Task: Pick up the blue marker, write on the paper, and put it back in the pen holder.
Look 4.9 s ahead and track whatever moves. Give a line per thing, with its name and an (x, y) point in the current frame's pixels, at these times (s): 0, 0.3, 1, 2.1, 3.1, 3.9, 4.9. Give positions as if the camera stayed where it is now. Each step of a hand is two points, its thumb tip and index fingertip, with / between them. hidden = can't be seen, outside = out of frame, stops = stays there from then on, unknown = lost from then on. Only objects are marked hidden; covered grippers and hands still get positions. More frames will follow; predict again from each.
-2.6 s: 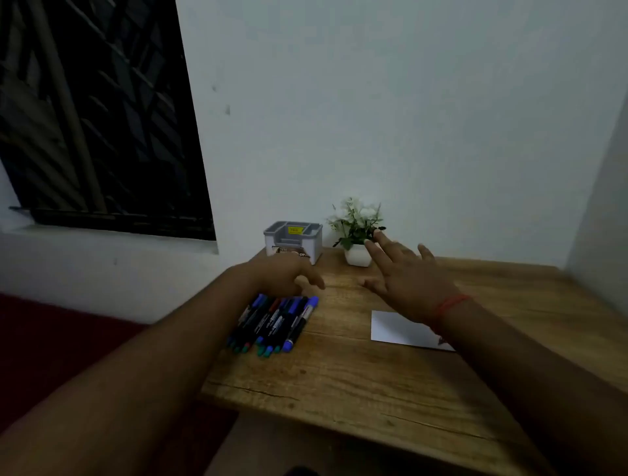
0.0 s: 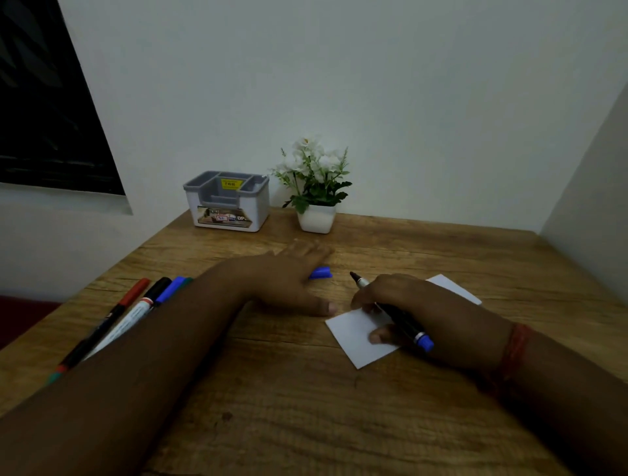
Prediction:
thick blue permanent marker: hidden (405, 284) (394, 306) (401, 303) (402, 299) (413, 277) (411, 270)
thick blue marker cap: (320, 273) (320, 273) (320, 273) (320, 273) (320, 273) (317, 273) (345, 265)
left hand: (335, 307)/(333, 248) (337, 316)/(341, 249) (334, 315)/(338, 245) (336, 315)/(341, 236) (336, 314)/(341, 236) (318, 278)/(323, 267) (343, 271)/(355, 258)

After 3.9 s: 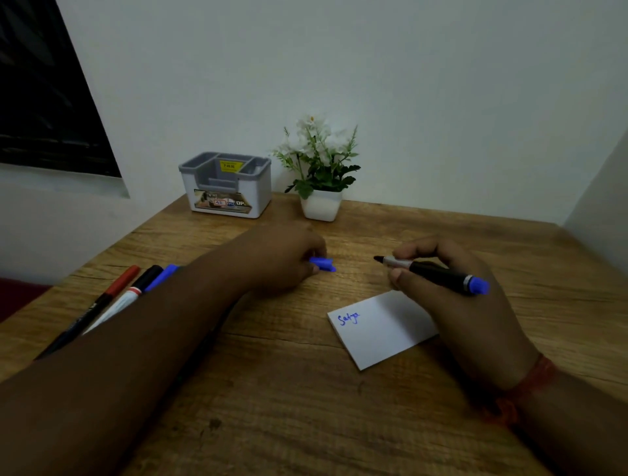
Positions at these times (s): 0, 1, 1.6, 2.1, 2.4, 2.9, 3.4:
thick blue permanent marker: (432, 273) (426, 265) (428, 259) (415, 198) (309, 182) (255, 148) (256, 155)
thick blue marker cap: (322, 264) (352, 256) (365, 258) (374, 231) (304, 226) (274, 173) (253, 136)
left hand: (322, 270)/(328, 257) (350, 262)/(363, 249) (363, 253)/(372, 251) (342, 206)/(335, 143) (236, 184)/(211, 126) (201, 186)/(172, 129) (211, 202)/(195, 145)
right hand: (393, 271)/(395, 256) (410, 262)/(400, 252) (416, 253)/(402, 250) (410, 181)/(388, 197) (294, 198)/(301, 193) (260, 122)/(265, 120) (260, 120)/(253, 115)

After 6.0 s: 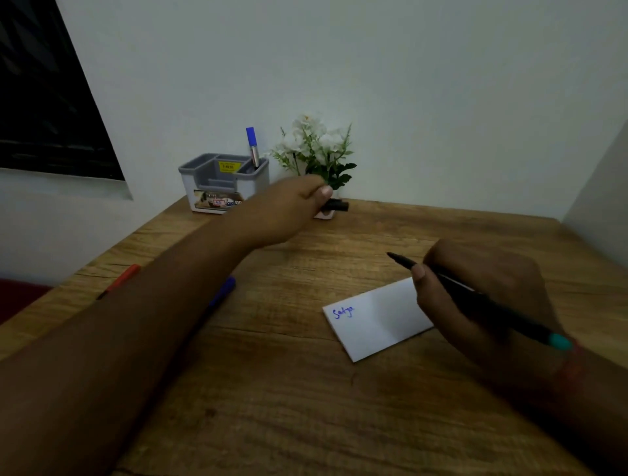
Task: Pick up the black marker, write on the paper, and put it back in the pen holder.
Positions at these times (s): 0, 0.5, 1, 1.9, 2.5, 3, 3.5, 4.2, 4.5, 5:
slim black marker with green end: hidden (449, 278) (464, 272) (427, 281) (426, 278) (427, 277) (427, 276) (428, 275) (467, 256) (459, 251)
black marker cap: (336, 206) (344, 254) (347, 254) (353, 255) (353, 255) (353, 255) (353, 255) (353, 255) (353, 255) (345, 254)
left hand: (330, 191)/(326, 210) (348, 258)/(339, 243) (377, 240)/(359, 189) (373, 251)/(360, 201) (373, 251)/(361, 200) (373, 251)/(361, 199) (372, 252)/(361, 200) (372, 252)/(362, 202) (373, 251)/(362, 199) (343, 253)/(343, 246)

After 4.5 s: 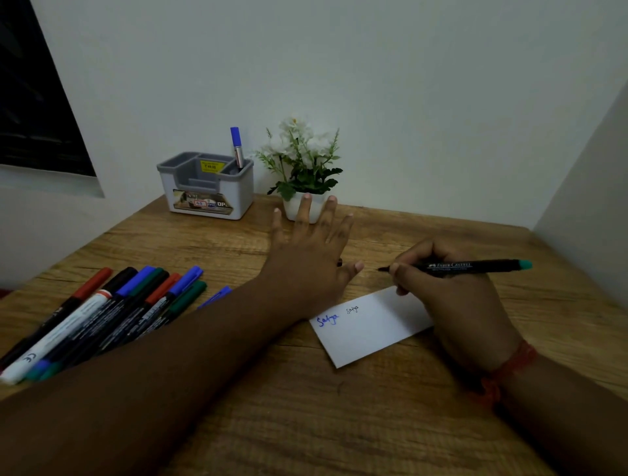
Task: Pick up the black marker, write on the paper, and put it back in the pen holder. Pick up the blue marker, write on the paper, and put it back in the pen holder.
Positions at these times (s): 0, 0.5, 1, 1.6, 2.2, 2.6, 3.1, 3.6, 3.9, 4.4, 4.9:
slim black marker with green end: (455, 267) (442, 263) (445, 259) (458, 260) (449, 262) (446, 252) (411, 220) (255, 131) (243, 148) (233, 151) (233, 151)
slim blue marker with green end: (213, 299) (213, 299) (213, 299) (213, 299) (213, 299) (213, 299) (213, 299) (213, 299) (213, 299) (213, 299) (167, 344)
black marker cap: (339, 262) (332, 261) (359, 250) (371, 259) (383, 261) (394, 264) (394, 263) (313, 200) (277, 172) (230, 135) (230, 135)
left hand: (360, 259)/(350, 207) (330, 260)/(329, 253) (349, 248)/(355, 238) (363, 257)/(371, 247) (378, 262)/(385, 253) (389, 265)/(395, 259) (361, 197)/(345, 120) (218, 187)/(190, 128) (209, 187)/(181, 129) (213, 210)/(203, 154) (219, 297)/(247, 295)
right hand: (395, 267)/(396, 268) (399, 252)/(397, 241) (406, 250)/(403, 250) (419, 253)/(412, 254) (408, 257)/(409, 259) (414, 243)/(412, 260) (399, 215)/(388, 231) (258, 116)/(264, 120) (243, 109)/(241, 113) (230, 100)/(217, 69) (312, 216)/(307, 165)

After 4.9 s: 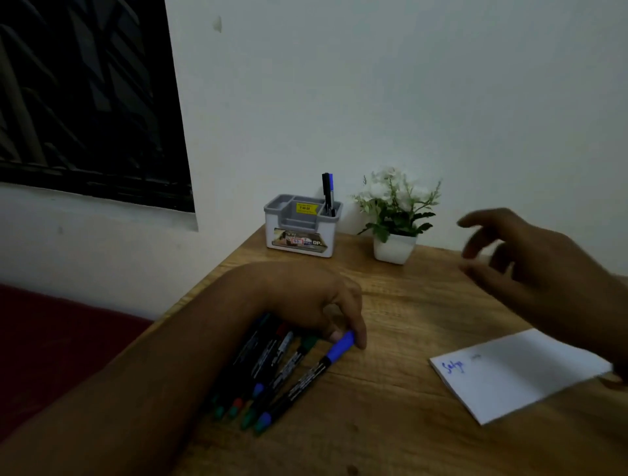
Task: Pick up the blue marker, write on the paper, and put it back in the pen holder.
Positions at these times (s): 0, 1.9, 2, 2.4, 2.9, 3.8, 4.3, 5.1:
slim blue marker with green end: (304, 383) hidden outside outside outside (588, 343) (588, 338) (585, 337)
slim blue marker cap: (341, 346) (436, 249) (446, 250) (462, 312) (468, 316) stops
left hand: (341, 338)/(368, 339) (421, 251)/(435, 253) (414, 238)/(423, 244) (450, 311)/(446, 301) (491, 302)/(467, 239) (481, 316)/(466, 257) stops

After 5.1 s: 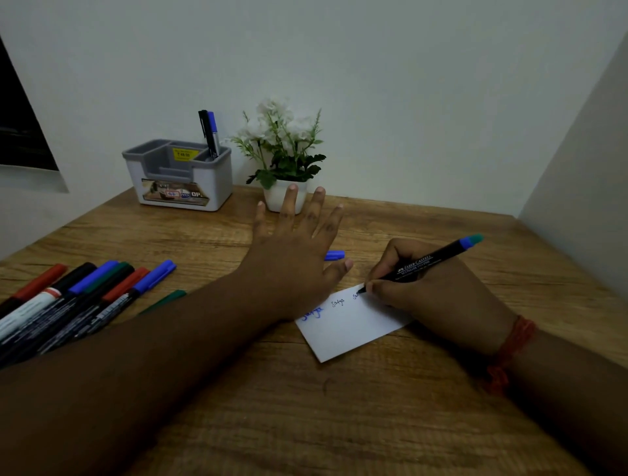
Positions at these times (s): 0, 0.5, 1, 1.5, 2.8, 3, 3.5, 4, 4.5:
slim blue marker with green end: (422, 263) (424, 260) (426, 260) (454, 244) (444, 248) (436, 250) (424, 238) (374, 201) (228, 110)
slim blue marker cap: (335, 255) (335, 255) (335, 255) (335, 255) (358, 245) (364, 248) (371, 239) (345, 239) hidden
left hand: (351, 257)/(340, 197) (348, 257)/(339, 198) (349, 257)/(340, 199) (352, 252)/(341, 195) (354, 245)/(361, 237) (359, 248)/(366, 239) (364, 236)/(371, 233) (309, 164)/(282, 84) (154, 177)/(131, 116)
right hand: (369, 285)/(376, 286) (373, 282)/(380, 283) (375, 283)/(382, 282) (394, 256)/(399, 256) (408, 245)/(396, 242) (399, 248)/(400, 245) (389, 232)/(389, 237) (355, 208)/(356, 208) (244, 99)/(248, 110)

